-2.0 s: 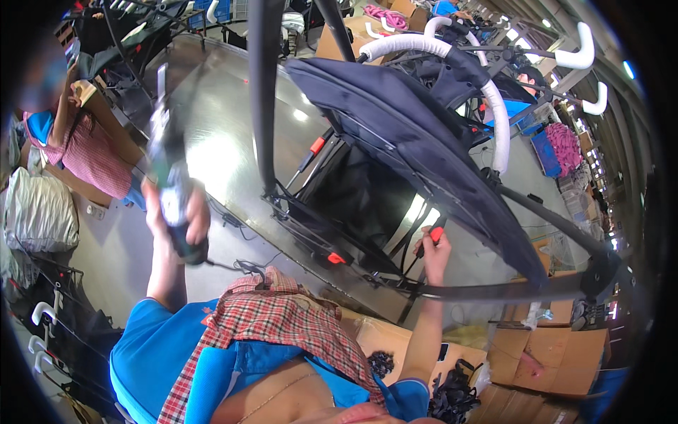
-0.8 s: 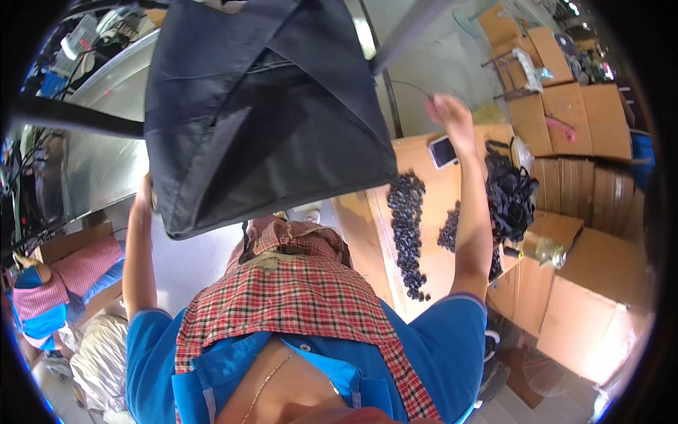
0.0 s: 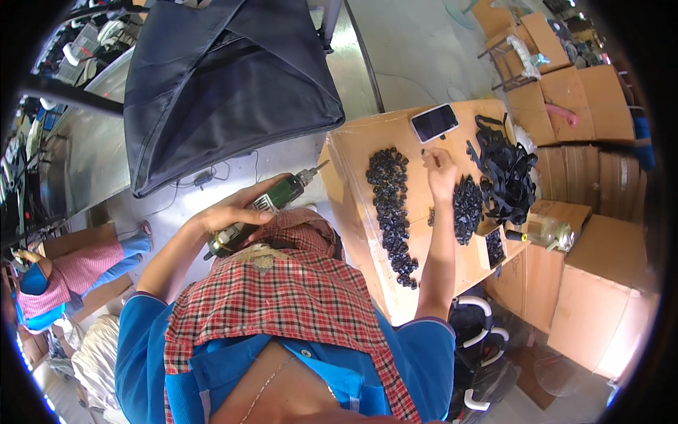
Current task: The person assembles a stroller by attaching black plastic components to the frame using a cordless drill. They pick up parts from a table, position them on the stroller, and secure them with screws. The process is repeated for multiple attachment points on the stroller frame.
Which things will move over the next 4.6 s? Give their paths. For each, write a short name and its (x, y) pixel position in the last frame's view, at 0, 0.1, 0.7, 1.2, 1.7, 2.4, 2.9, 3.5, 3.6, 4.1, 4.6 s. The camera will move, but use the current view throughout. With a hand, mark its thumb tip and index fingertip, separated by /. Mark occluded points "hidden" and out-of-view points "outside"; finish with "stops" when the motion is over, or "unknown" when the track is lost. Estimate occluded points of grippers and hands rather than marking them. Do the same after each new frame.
green electric screwdriver: (263, 207) (257, 214) (173, 224) (84, 197) (63, 166) (45, 117) (42, 117) (103, 147) (142, 163) (186, 219) (163, 181)
black stroller with canopy: (233, 79) (233, 79) (233, 79) (258, 32) (89, 39) (100, 28) (112, 20) (140, 19) (209, 18) (106, 72) (26, 171)
small black plastic clip: (425, 153) (415, 134) (262, 97) (93, 94) (62, 80) hidden hidden hidden hidden hidden hidden
left hand: (272, 222)/(286, 177) (262, 238)/(286, 175) (177, 280)/(201, 153) (79, 246)/(96, 142) (56, 208)/(75, 118) (35, 156)/(59, 64) (32, 147)/(52, 60) (83, 147)/(100, 115) (124, 154)/(133, 143) (168, 200)/(173, 194) (157, 163)/(163, 160)
right hand: (425, 154)/(426, 155) (419, 134)/(416, 133) (263, 82)/(262, 85) (256, 2)/outside unknown

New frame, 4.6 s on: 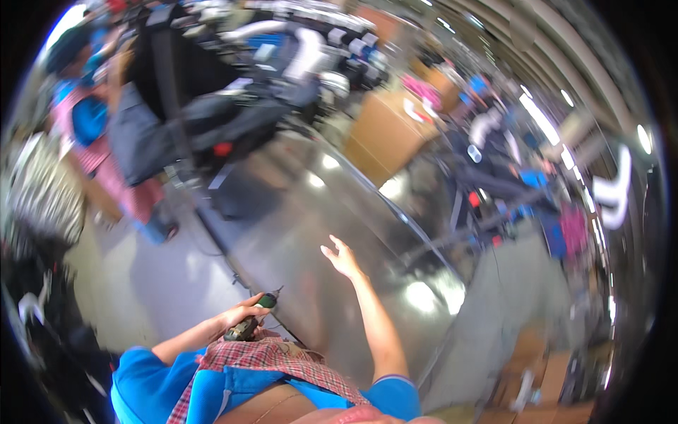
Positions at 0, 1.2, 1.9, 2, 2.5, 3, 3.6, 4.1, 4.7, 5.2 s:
green electric screwdriver: (251, 317) (291, 322) (304, 392) (313, 406) outside outside outside outside outside (323, 412)
black stroller with white bar: (482, 185) (478, 270) (433, 311) stops
small black plastic clip: hidden hidden hidden hidden hidden hidden hidden hidden outside (410, 393)
small screw: hidden hidden hidden hidden hidden outside outside outside outside (405, 406)
left hand: (267, 312)/(264, 295) (306, 327)/(307, 312) (310, 401)/(322, 388) (321, 415)/(327, 400) outside outside outside outside outside outside/(360, 391)
right hand: (320, 248)/(332, 235) (403, 289)/(398, 285) outside outside outside outside outside outside outside (405, 396)/(418, 391)

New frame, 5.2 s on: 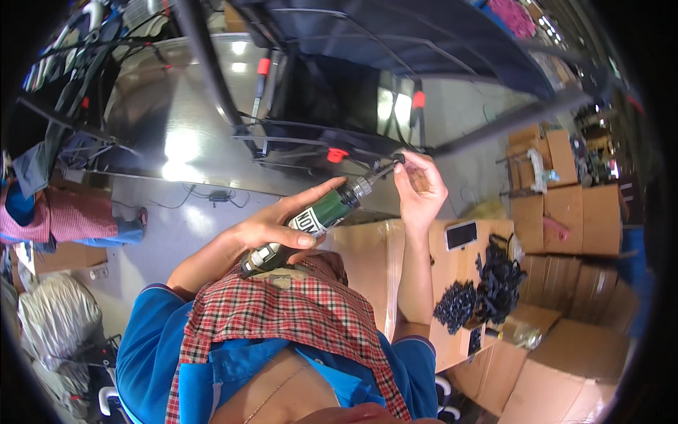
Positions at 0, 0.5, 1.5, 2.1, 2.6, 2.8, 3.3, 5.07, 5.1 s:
green electric screwdriver: (307, 224) (206, 181) (248, 158) (267, 121) (271, 118) (273, 116) (278, 117) (370, 245) (366, 243)
small black plastic clip: (398, 159) (266, 94) (286, 66) (280, 50) (282, 46) hidden hidden hidden hidden
small screw: (393, 164) (264, 97) (284, 70) hidden hidden hidden hidden hidden hidden
left hand: (314, 245)/(340, 182) (180, 203)/(239, 136) (249, 165)/(266, 114) (287, 111)/(263, 85) (289, 108)/(265, 87) (292, 107)/(267, 83) (285, 108)/(271, 78) (383, 270)/(398, 218) (378, 268)/(395, 216)
right hand: (396, 165)/(404, 151) (297, 83)/(305, 55) (276, 56)/(290, 66) (289, 51)/(287, 50) (289, 50)/(287, 53) (289, 48)/(288, 51) (289, 47)/(288, 56) (445, 205)/(437, 207) (443, 202)/(435, 204)

